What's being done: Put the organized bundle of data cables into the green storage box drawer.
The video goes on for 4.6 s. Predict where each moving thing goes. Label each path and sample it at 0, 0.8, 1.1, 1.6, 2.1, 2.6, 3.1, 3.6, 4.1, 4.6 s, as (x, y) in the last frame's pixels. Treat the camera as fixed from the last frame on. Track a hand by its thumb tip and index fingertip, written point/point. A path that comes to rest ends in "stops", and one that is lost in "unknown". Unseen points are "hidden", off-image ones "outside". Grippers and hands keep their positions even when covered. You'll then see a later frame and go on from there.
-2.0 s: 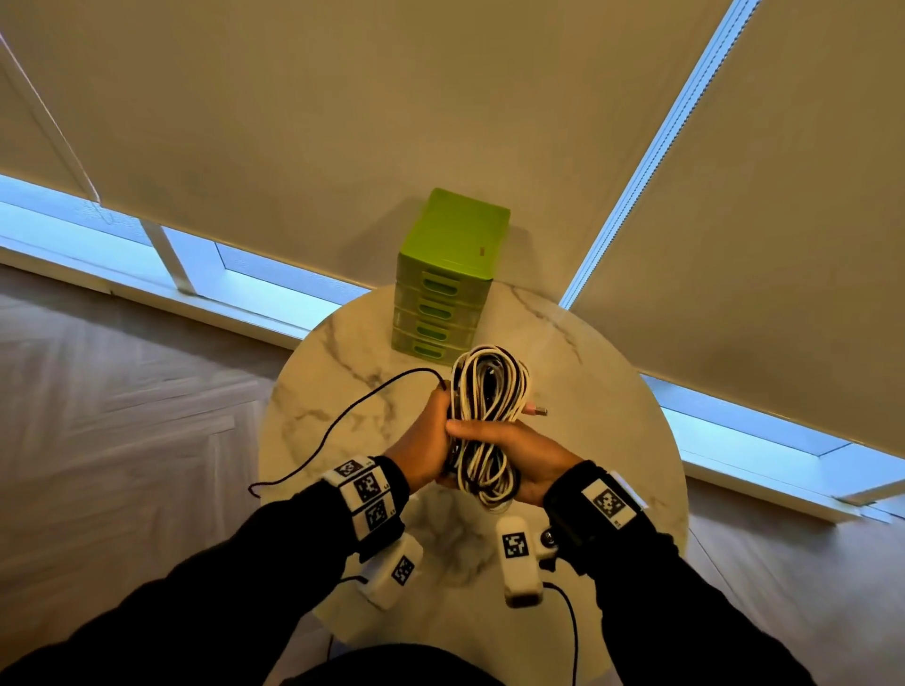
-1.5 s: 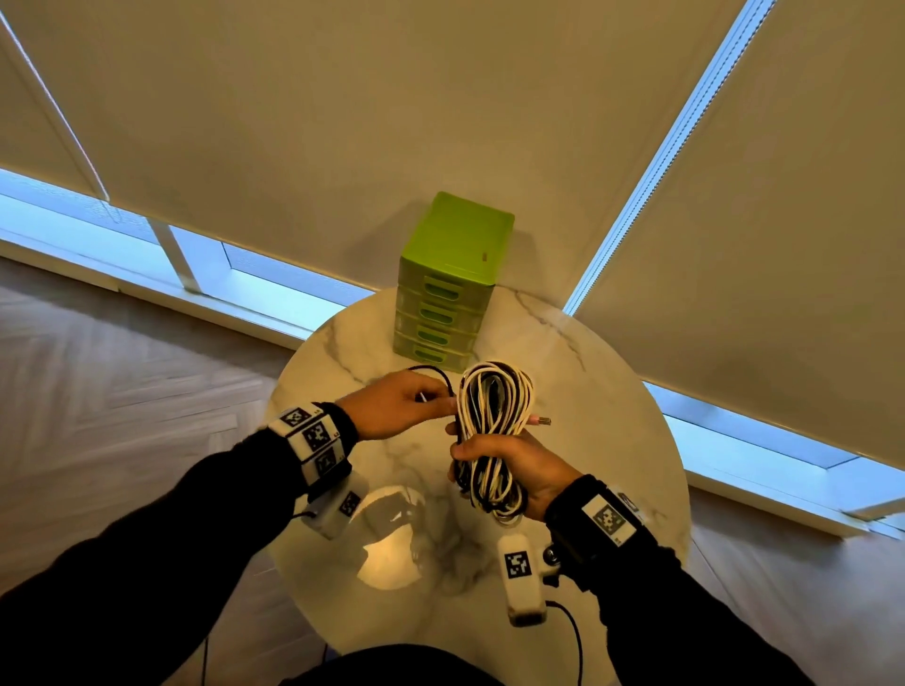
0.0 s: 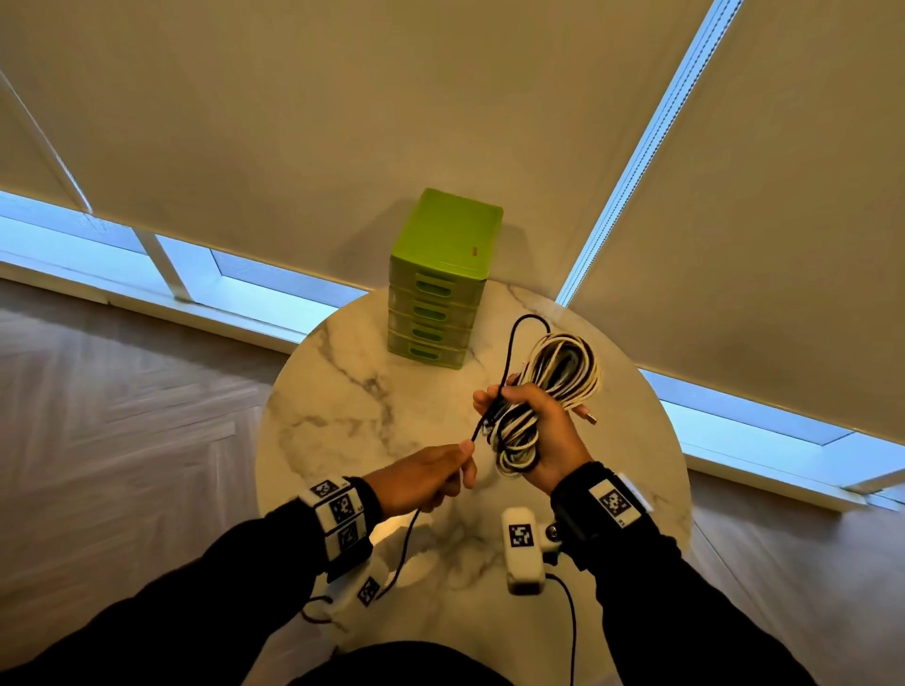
bundle of black and white data cables: (537, 399) (511, 444) (470, 431) (464, 425) (466, 425) (501, 411) (518, 397) (485, 435) (466, 416) (498, 416)
left hand: (471, 437)/(471, 483) (419, 382)/(399, 400) (444, 353)/(453, 385) (416, 336)/(439, 370) (417, 338)/(454, 365) (445, 413)/(467, 416) (425, 440)/(413, 473) (410, 368)/(428, 388) (413, 334)/(464, 353) (442, 348)/(461, 358)
right hand: (501, 393)/(493, 394) (480, 466)/(482, 463) (436, 452)/(439, 420) (447, 446)/(452, 428) (428, 441)/(428, 417) (462, 412)/(465, 416) (481, 380)/(478, 382) (449, 459)/(453, 449) (449, 444)/(452, 428) (459, 421)/(460, 421)

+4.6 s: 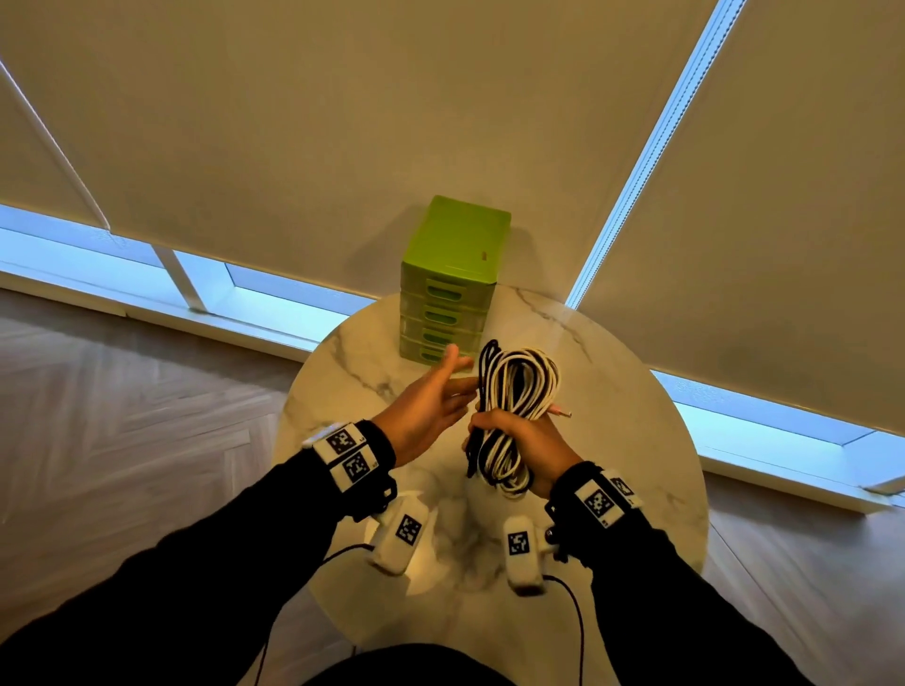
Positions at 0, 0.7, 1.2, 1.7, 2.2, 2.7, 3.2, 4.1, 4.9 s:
bundle of black and white data cables: (511, 416) (503, 393) (494, 406) (496, 419) (474, 438) (426, 387) (412, 381) (428, 389) (425, 386)
translucent drawer with green handle: (433, 356) (433, 356) (437, 354) (426, 403) (413, 432) (409, 438) stops
left hand: (454, 350)/(473, 360) (438, 404)/(445, 406) (434, 359)/(442, 365) (423, 411)/(431, 410) (410, 441)/(419, 448) (387, 415)/(381, 399) (388, 413)/(383, 401) (450, 363)/(442, 368) (412, 383)/(415, 374)
right hand: (473, 421)/(473, 421) (468, 390)/(466, 396) (470, 412)/(472, 397) (472, 425)/(474, 415) (450, 449)/(451, 441) (402, 395)/(407, 395) (392, 371)/(417, 380) (405, 392)/(438, 371) (413, 420)/(424, 385)

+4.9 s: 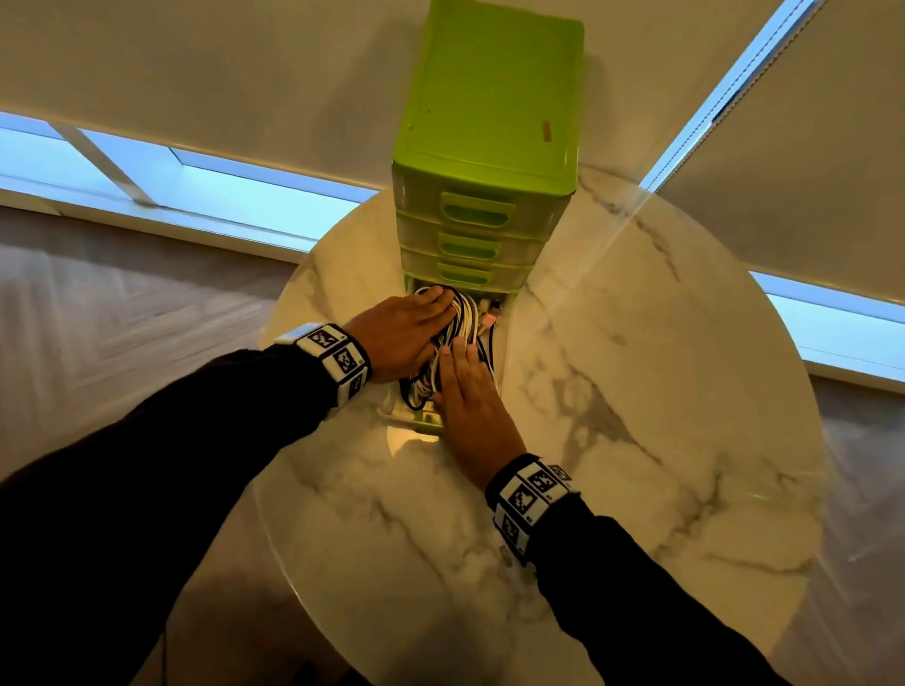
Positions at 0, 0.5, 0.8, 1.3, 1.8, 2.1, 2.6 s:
bundle of black and white data cables: (447, 347) (444, 346) (446, 343) (451, 334) (457, 303) (459, 294) (465, 290)
translucent drawer with green handle: (427, 420) (427, 420) (427, 420) (433, 408) (441, 355) (450, 320) (459, 313)
left hand: (428, 348)/(430, 324) (421, 326)/(451, 297) (427, 318)/(420, 301) (442, 277)/(420, 231) (437, 271)/(415, 225) (433, 269)/(412, 222) (432, 310)/(409, 236)
right hand: (435, 402)/(447, 350) (420, 428)/(406, 361) (422, 431)/(410, 360) (434, 412)/(414, 344) (454, 362)/(442, 320) (483, 335)/(461, 302) (495, 329)/(536, 275)

